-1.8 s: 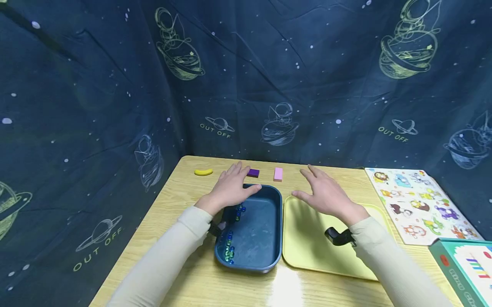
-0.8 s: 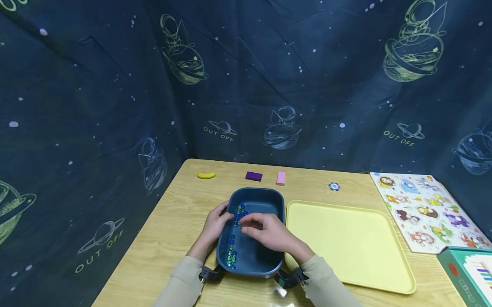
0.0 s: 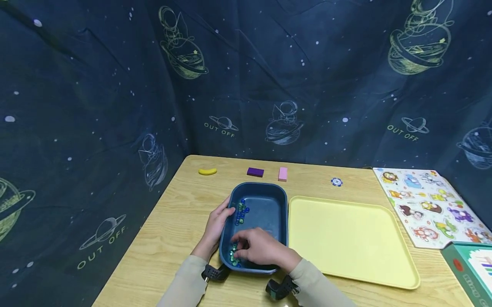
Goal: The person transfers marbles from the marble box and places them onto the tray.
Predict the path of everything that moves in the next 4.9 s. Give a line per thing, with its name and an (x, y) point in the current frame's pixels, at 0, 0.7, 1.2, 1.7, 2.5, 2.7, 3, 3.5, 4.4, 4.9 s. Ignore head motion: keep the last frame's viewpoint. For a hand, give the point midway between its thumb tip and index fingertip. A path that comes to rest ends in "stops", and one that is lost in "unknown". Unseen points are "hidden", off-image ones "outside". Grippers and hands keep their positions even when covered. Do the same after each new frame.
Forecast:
blue glass marble: hidden hidden hidden (232, 249) (300, 198) (305, 205) (304, 209) (290, 213) stops
right hand: (226, 247) (229, 260) (229, 262) (228, 247) (292, 197) (299, 205) (298, 209) (296, 200) (231, 237) (231, 250)

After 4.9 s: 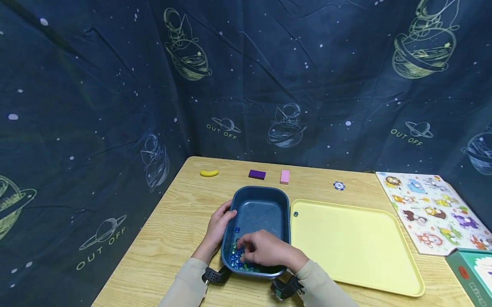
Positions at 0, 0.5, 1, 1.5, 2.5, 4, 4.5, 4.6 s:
blue glass marble: hidden hidden hidden (244, 252) (304, 207) hidden (294, 215) (294, 215)
right hand: (232, 253) (235, 262) (235, 268) (234, 250) (294, 204) (259, 205) (227, 239) (226, 243)

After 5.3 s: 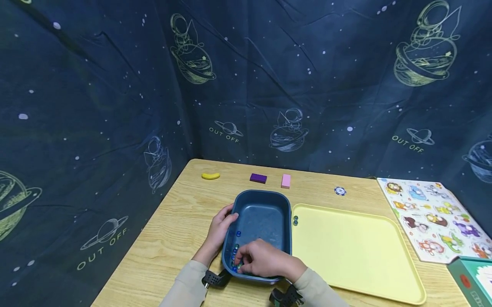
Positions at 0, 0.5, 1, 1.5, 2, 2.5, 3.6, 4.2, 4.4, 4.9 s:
blue glass marble: hidden hidden hidden (240, 263) (251, 234) (301, 201) (308, 219) (303, 223) stops
right hand: (230, 266) (233, 268) (231, 269) (230, 262) (243, 233) (291, 199) (303, 213) (268, 210) (247, 225) (231, 248)

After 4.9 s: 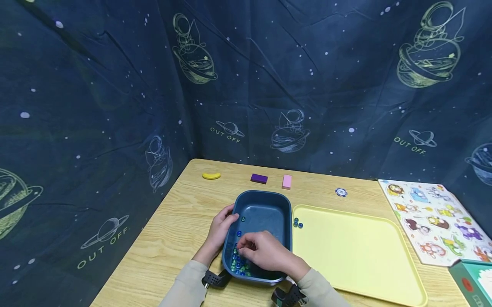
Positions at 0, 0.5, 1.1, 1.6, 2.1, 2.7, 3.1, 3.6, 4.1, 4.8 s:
blue glass marble: hidden hidden hidden hidden hidden (251, 245) (286, 212) (315, 213) (312, 221) (302, 223)
right hand: (232, 249) (232, 257) (233, 268) (237, 271) (236, 272) (241, 244) (277, 211) (304, 213) (302, 220) (299, 212)

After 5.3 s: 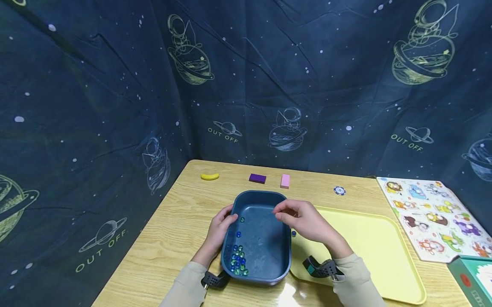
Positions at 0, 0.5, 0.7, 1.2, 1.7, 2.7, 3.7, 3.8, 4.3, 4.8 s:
green glass marble: hidden hidden hidden hidden hidden hidden (287, 210) (297, 207) (317, 214) (315, 221)
right hand: (268, 213) (234, 245) (228, 254) (227, 266) (235, 261) (232, 271) (278, 210) (288, 207) (307, 213) (307, 217)

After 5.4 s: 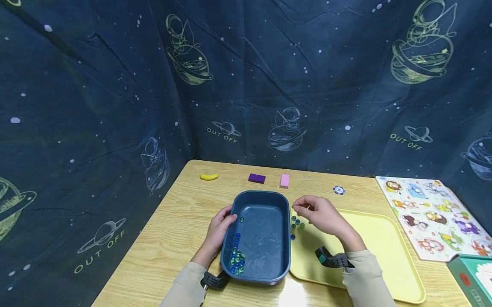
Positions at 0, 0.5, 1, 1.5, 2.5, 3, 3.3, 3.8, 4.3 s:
glass marble: hidden hidden hidden hidden hidden hidden (243, 257) (265, 224) (298, 206)
right hand: (285, 208) (245, 236) (240, 245) (236, 251) (234, 272) (233, 272) (235, 256) (257, 223) (289, 205)

